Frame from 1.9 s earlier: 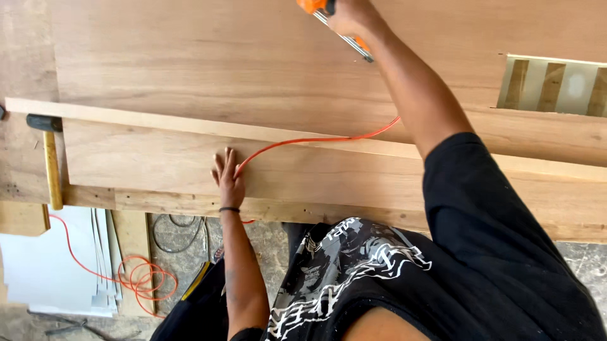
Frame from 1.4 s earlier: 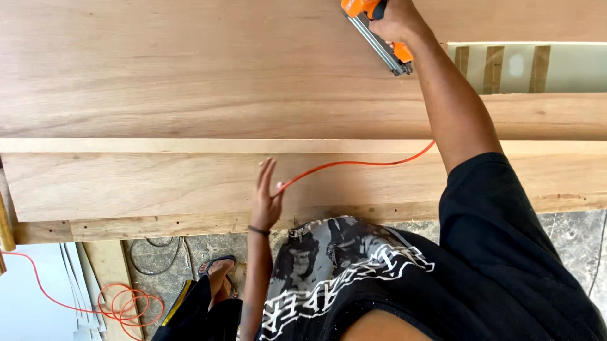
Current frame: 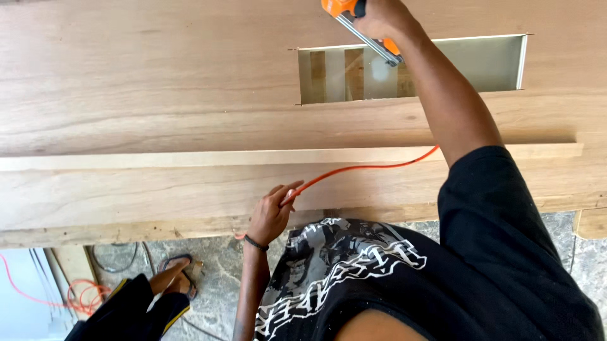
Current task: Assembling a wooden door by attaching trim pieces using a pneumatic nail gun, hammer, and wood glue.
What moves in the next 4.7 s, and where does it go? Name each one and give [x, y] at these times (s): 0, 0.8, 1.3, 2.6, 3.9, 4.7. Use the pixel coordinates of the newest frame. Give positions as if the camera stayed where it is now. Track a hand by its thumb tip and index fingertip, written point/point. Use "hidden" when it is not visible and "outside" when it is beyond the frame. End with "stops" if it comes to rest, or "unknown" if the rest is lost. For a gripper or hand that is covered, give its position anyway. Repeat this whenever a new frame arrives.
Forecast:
orange pneumatic nail gun: [358, 25] [480, 12] [602, 12] outside outside outside
orange air hose: [351, 168] [424, 197] [456, 204] [459, 219] [418, 226] [418, 226]
left hand: [294, 196]/[304, 185] [451, 199]/[464, 186] [488, 197]/[503, 184] [491, 205]/[495, 189] [364, 172]/[360, 153] [395, 179]/[373, 167]
right hand: [361, 29]/[360, 19] [484, 16]/[486, 12] [602, 15]/[604, 7] outside outside outside

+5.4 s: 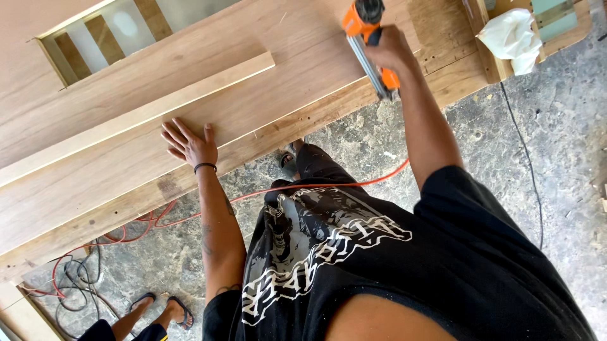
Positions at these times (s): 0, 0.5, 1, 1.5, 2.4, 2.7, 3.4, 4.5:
orange pneumatic nail gun: [368, 45] [375, 63] outside outside outside outside [39, 98] [40, 99]
left hand: [209, 123]/[173, 119] [208, 124]/[173, 118] [218, 122]/[174, 124] [221, 118]/[174, 120] [220, 122]/[174, 122] [215, 136]/[179, 128] [84, 183]/[43, 202] [20, 206]/outside
right hand: [369, 56]/[368, 49] [376, 75]/[375, 70] outside outside [309, 1]/outside [302, 6]/outside [50, 98]/[53, 102] [51, 107]/[63, 106]

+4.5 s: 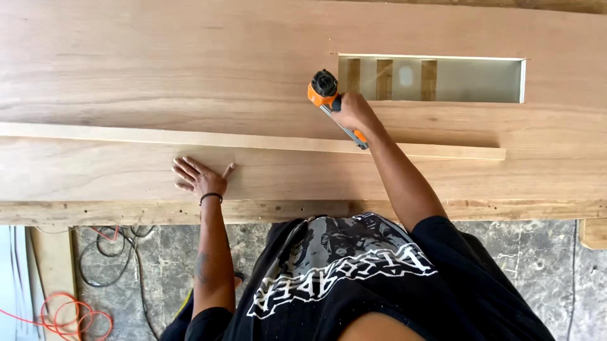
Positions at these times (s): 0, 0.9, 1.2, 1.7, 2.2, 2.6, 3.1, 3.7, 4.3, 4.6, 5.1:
orange pneumatic nail gun: [332, 104] [330, 56] [334, 57] [411, 169] [448, 124] [452, 122] [470, 118] [457, 57] [458, 59] [509, 120] [419, 223]
left hand: [236, 168]/[185, 160] [238, 166]/[184, 161] [238, 166]/[184, 161] [232, 168]/[184, 159] [237, 164]/[184, 159] [237, 159]/[194, 162] [298, 152]/[272, 153] [299, 154]/[274, 153] [299, 154]/[274, 153] [301, 155]/[275, 155] [303, 218]/[285, 205]
right hand: [338, 114]/[342, 116] [332, 67]/[331, 60] [336, 65]/[337, 58] [408, 173]/[409, 174] [447, 133]/[447, 131] [450, 132]/[448, 130] [471, 126]/[466, 124] [462, 59]/[457, 54] [460, 60]/[461, 52] [504, 128]/[503, 126] [417, 242]/[424, 226]

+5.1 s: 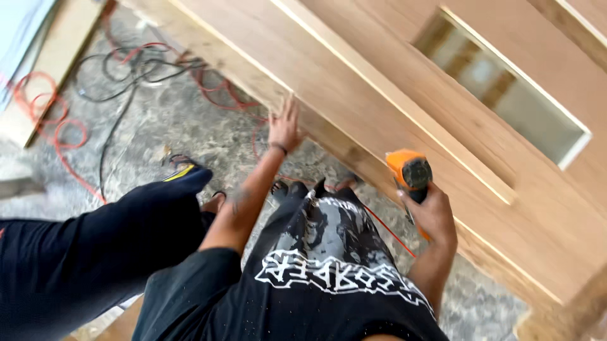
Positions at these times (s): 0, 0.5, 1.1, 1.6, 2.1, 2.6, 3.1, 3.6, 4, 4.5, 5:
orange pneumatic nail gun: [411, 180] [286, 158] [205, 26] outside outside outside outside outside outside outside outside
long thin wooden trim strip: [370, 76] [370, 76] [370, 76] [370, 76] outside outside stops
left hand: [306, 133]/[300, 108] [250, 186]/[249, 185] [184, 97]/[187, 98] outside outside outside outside outside outside outside outside
right hand: [398, 193]/[412, 188] [280, 170]/[292, 162] [202, 46]/[218, 40] [175, 0]/[198, 6] outside outside outside [376, 31]/[393, 23] outside outside outside

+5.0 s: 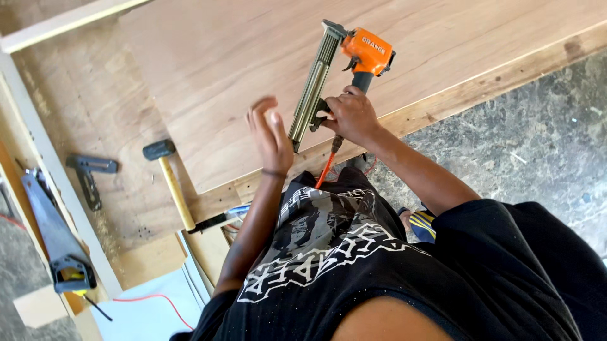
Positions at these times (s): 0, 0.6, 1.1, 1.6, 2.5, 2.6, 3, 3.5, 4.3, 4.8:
orange pneumatic nail gun: [343, 72] [306, 112] [282, 81] [227, 43] [179, 71] [178, 80] [185, 104] [195, 141] [270, 166] [267, 45]
left hand: [276, 111]/[278, 100] [292, 127]/[295, 139] [250, 124]/[247, 121] [186, 151]/[179, 153] [185, 155]/[180, 156] [186, 156]/[182, 156] [175, 175]/[170, 168] [172, 223]/[148, 226] [192, 176]/[180, 174] [195, 147]/[181, 158]
right hand: [322, 126]/[330, 111] [301, 160]/[306, 138] [278, 89]/[287, 90] [219, 36]/[220, 34] [162, 62]/[161, 55] [166, 71]/[164, 69] [177, 97]/[176, 93] [198, 143]/[201, 141] [271, 177]/[281, 173] [261, 44]/[262, 35]

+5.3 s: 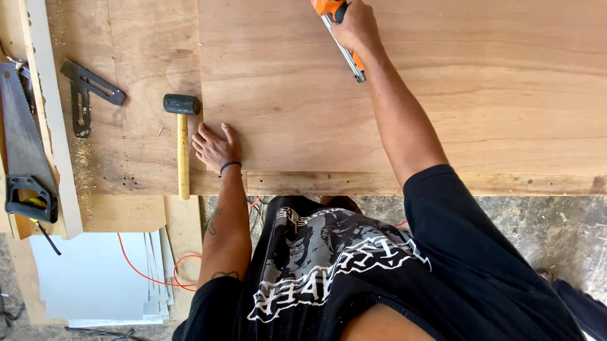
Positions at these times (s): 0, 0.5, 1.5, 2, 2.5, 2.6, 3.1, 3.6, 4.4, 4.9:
orange pneumatic nail gun: [340, 30] [331, 78] [339, 135] [466, 90] [465, 39] [469, 43] [459, 70] [441, 138] [466, 134] [500, 116]
left hand: [223, 125]/[202, 124] [223, 126]/[202, 125] [222, 125]/[205, 124] [321, 128]/[295, 112] [330, 125]/[309, 107] [329, 125]/[309, 107] [329, 126]/[308, 109] [328, 128]/[305, 110] [410, 181]/[407, 160] [454, 182]/[461, 162]
right hand: [336, 28]/[340, 22] [341, 89]/[340, 88] [342, 148]/[340, 142] [460, 102]/[461, 101] [465, 33]/[470, 29] [468, 32]/[474, 23] [460, 72]/[462, 74] [443, 148]/[441, 147] [456, 167]/[464, 146] [480, 164]/[487, 149]

